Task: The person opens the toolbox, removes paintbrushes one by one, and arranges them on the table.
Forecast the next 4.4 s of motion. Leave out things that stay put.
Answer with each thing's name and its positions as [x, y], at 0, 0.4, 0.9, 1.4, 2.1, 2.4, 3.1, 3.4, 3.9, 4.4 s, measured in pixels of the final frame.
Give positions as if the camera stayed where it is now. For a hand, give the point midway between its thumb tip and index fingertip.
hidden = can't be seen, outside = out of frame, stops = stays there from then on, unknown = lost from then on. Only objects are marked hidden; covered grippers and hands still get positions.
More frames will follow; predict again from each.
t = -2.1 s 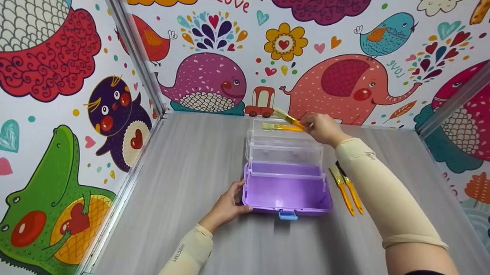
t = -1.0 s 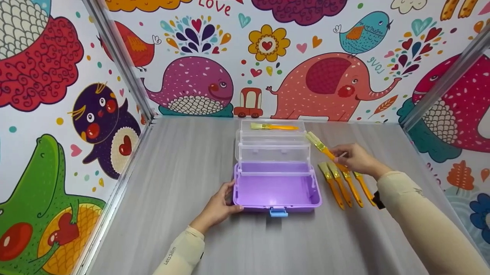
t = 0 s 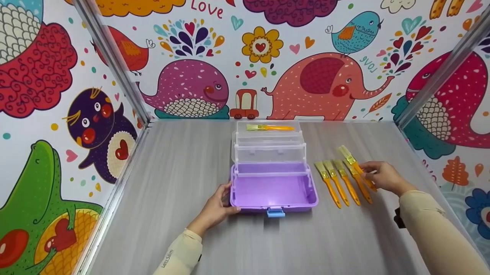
orange-handled paintbrush: [358, 167] [358, 170] [369, 176] stops
right hand: [359, 176] [360, 178] [370, 185] [371, 188] [371, 190] [371, 190] [372, 188] [370, 177] [346, 153] [316, 136]

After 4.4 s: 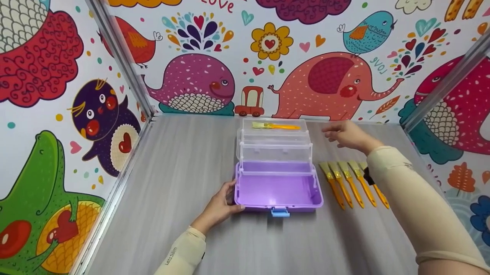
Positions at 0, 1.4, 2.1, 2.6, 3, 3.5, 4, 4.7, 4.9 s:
orange-handled paintbrush: [276, 126] [276, 126] [273, 126] [272, 127] [272, 126] [273, 121] [282, 117] [311, 139] [321, 143]
right hand: [323, 137] [284, 125] [285, 128] [286, 129] [284, 130] [286, 126] [295, 125] [322, 151] [331, 156]

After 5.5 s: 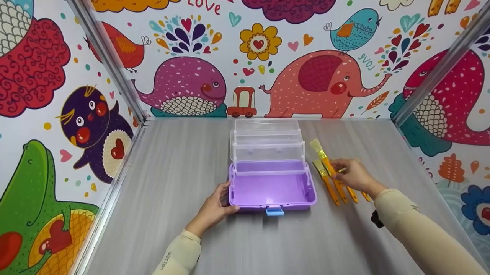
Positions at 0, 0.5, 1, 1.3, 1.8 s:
orange-handled paintbrush: [326, 162] [321, 180] [318, 183] stops
right hand: [331, 174] [324, 188] [319, 191] stops

